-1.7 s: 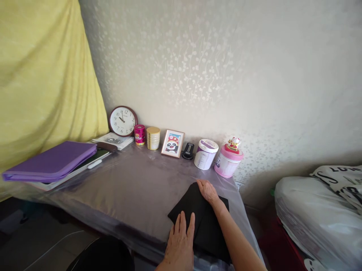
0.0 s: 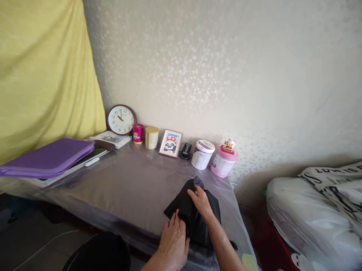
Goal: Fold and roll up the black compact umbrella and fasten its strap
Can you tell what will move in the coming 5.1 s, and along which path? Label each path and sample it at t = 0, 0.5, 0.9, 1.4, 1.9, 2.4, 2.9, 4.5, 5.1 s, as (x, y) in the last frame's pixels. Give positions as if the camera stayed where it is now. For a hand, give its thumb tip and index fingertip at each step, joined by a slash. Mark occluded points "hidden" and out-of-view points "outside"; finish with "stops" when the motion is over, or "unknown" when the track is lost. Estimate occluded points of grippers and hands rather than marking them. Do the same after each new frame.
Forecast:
left hand: (186, 238)/(184, 217) (195, 231)/(199, 228) (188, 233)/(192, 212) (185, 241)/(190, 211) (182, 245)/(188, 211) (179, 248)/(187, 212) (179, 244)/(186, 211) (176, 232)/(181, 224) (185, 231)/(188, 209)
right hand: (189, 189)/(190, 186) (186, 190)/(181, 195) (188, 204)/(181, 202) (190, 185)/(185, 186) (197, 187)/(192, 185) (215, 190)/(213, 187) (220, 201)/(215, 206) (190, 182)/(190, 180) (186, 196)/(180, 196)

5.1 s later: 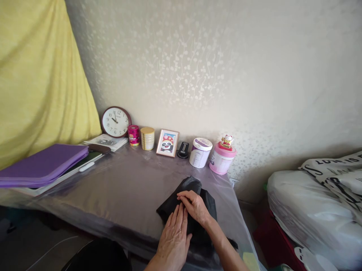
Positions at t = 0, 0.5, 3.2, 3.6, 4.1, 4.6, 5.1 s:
black compact umbrella: (189, 212) (190, 213) (203, 214) (206, 218) (205, 218) (200, 217) (197, 215)
left hand: (183, 233)/(186, 210) (183, 233)/(186, 210) (183, 242)/(181, 207) (182, 244)/(183, 210) (182, 243)/(184, 209) (182, 244)/(183, 214) (187, 231)/(189, 228)
right hand: (183, 197)/(177, 197) (188, 183)/(184, 182) (205, 235)/(202, 233) (229, 211)/(223, 211) (216, 201)/(215, 206) unknown

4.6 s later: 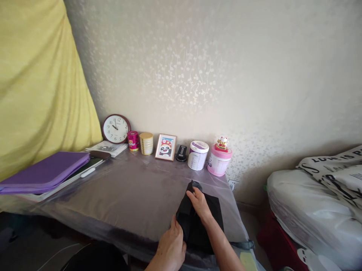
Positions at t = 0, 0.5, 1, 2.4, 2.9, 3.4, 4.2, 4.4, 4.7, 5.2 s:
left hand: (179, 244)/(180, 215) (183, 231)/(185, 228) (182, 237)/(191, 213) (175, 250)/(186, 215) (175, 251)/(185, 214) (177, 247)/(181, 218) (181, 237)/(188, 215) (181, 237)/(188, 215) (180, 237)/(188, 215) (175, 254)/(183, 215)

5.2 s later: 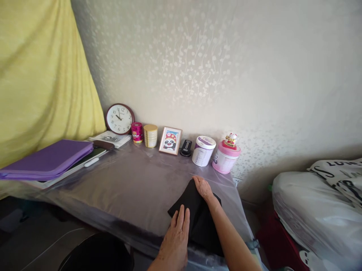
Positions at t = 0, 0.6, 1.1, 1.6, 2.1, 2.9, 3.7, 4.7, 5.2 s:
black compact umbrella: (196, 214) (198, 214) (198, 213) (195, 214) (194, 214) (194, 214) (195, 213) (209, 212) (199, 213)
left hand: (178, 250)/(187, 212) (178, 245)/(189, 212) (177, 243)/(188, 210) (179, 243)/(187, 216) (181, 234)/(184, 222) (184, 235)/(190, 210) (175, 245)/(184, 212) (188, 230)/(181, 198) (180, 231)/(177, 209)
right hand: (195, 178)/(191, 179) (222, 209)/(220, 210) (216, 205)/(212, 202) (195, 186)/(194, 181) (186, 188)/(185, 184) (189, 199)/(183, 197) (194, 196)/(190, 191) unknown

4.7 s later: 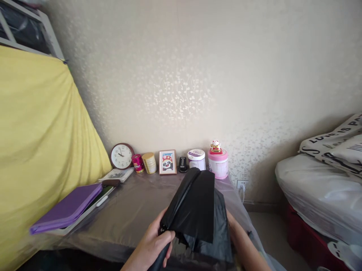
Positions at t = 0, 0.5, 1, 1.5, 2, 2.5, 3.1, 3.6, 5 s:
black compact umbrella: (195, 213) (195, 220) (197, 224) (198, 226) (195, 225) (193, 224) (192, 223) (195, 226) (192, 222)
left hand: (175, 231)/(172, 208) (178, 239)/(177, 222) (182, 252)/(178, 223) (181, 252)/(177, 223) (181, 256)/(178, 225) (177, 250)/(177, 232) (182, 258)/(188, 226) (180, 260)/(183, 223) (180, 257)/(182, 223)

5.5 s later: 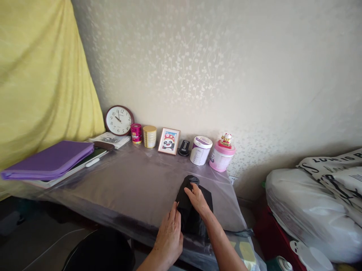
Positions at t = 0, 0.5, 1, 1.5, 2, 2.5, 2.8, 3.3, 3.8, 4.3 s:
left hand: (175, 233)/(180, 210) (182, 229)/(187, 216) (176, 230)/(185, 208) (173, 234)/(181, 206) (173, 233)/(180, 205) (173, 230)/(180, 204) (174, 229)/(179, 204) (173, 228)/(179, 204) (172, 231)/(179, 209) (173, 227)/(175, 207)
right hand: (186, 188)/(187, 183) (180, 189)/(176, 193) (182, 201)/(176, 199) (185, 181)/(181, 180) (201, 178)/(197, 179) (215, 205)/(211, 205) (212, 200)/(208, 202) (201, 189)/(200, 191) (186, 181)/(186, 179) (181, 183)/(180, 181)

